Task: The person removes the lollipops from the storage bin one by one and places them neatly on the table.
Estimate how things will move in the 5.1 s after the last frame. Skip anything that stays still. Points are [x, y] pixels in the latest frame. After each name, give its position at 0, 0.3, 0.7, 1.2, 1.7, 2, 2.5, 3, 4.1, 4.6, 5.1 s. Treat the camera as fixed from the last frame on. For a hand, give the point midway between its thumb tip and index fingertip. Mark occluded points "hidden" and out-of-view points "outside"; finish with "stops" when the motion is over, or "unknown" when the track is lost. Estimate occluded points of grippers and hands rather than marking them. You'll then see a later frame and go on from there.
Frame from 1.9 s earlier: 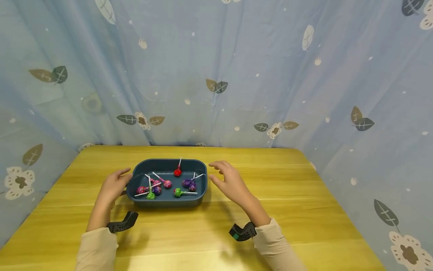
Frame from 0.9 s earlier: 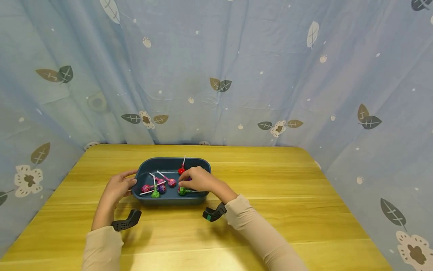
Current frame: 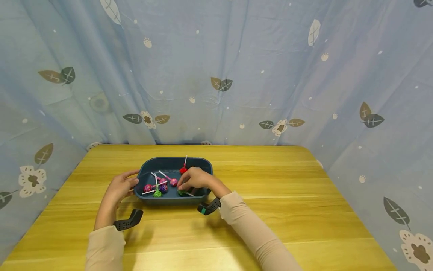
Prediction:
green lollipop: [182, 192] [182, 183] [193, 175] [215, 165] [223, 163] [225, 165] [226, 170] [225, 173] stops
right hand: [176, 189] [178, 178] [191, 171] [214, 162] [222, 160] [224, 161] [225, 167] [224, 169] [224, 169] [227, 166] [219, 160]

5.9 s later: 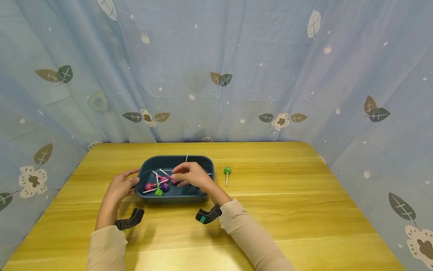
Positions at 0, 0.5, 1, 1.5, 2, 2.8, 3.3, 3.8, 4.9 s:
green lollipop: [159, 192] [159, 192] [158, 192] [157, 192] [158, 192] [165, 185] [188, 173] [210, 162] [234, 168]
right hand: [170, 175] [160, 182] [157, 189] [157, 191] [156, 193] [163, 182] [188, 172] [209, 161] [232, 165]

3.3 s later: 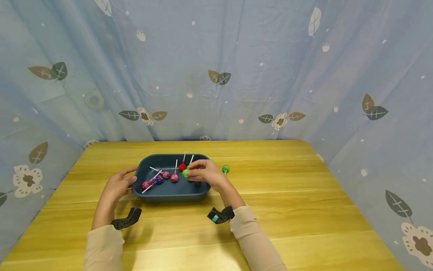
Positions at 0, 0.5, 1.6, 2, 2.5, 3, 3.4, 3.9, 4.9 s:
green lollipop: [186, 172] [208, 161] [232, 167] [232, 170] [233, 171] [232, 171] stops
right hand: [186, 171] [207, 160] [230, 164] [229, 168] [230, 166] [230, 166] [230, 167] [231, 166] [201, 161]

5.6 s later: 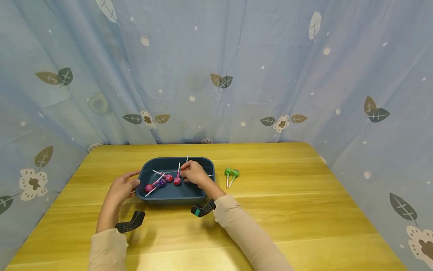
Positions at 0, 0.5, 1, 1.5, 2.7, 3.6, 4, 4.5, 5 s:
pink lollipop: [177, 181] [176, 181] [175, 182] [175, 184] [200, 167] [229, 166] [241, 175] [244, 181] [245, 177]
right hand: [178, 172] [174, 177] [173, 179] [173, 179] [199, 165] [227, 162] [238, 172] [241, 176] [242, 171]

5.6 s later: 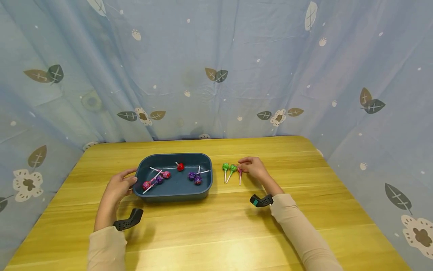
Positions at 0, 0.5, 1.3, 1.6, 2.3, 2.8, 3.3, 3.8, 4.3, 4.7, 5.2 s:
right hand: [237, 164] [236, 164] [236, 162] [229, 161] [192, 163] [167, 166] [163, 162] [162, 165] [161, 172] [160, 175] [160, 177]

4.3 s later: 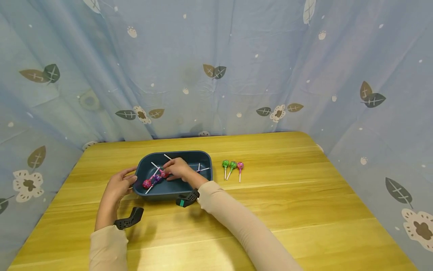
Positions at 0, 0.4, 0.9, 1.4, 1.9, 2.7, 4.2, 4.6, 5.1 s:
pink lollipop: [164, 174] [164, 174] [164, 174] [169, 170] [176, 171] [199, 167] [229, 158] [237, 157] [240, 158]
right hand: [160, 170] [160, 173] [159, 175] [164, 170] [172, 171] [196, 166] [226, 156] [234, 153] [240, 152]

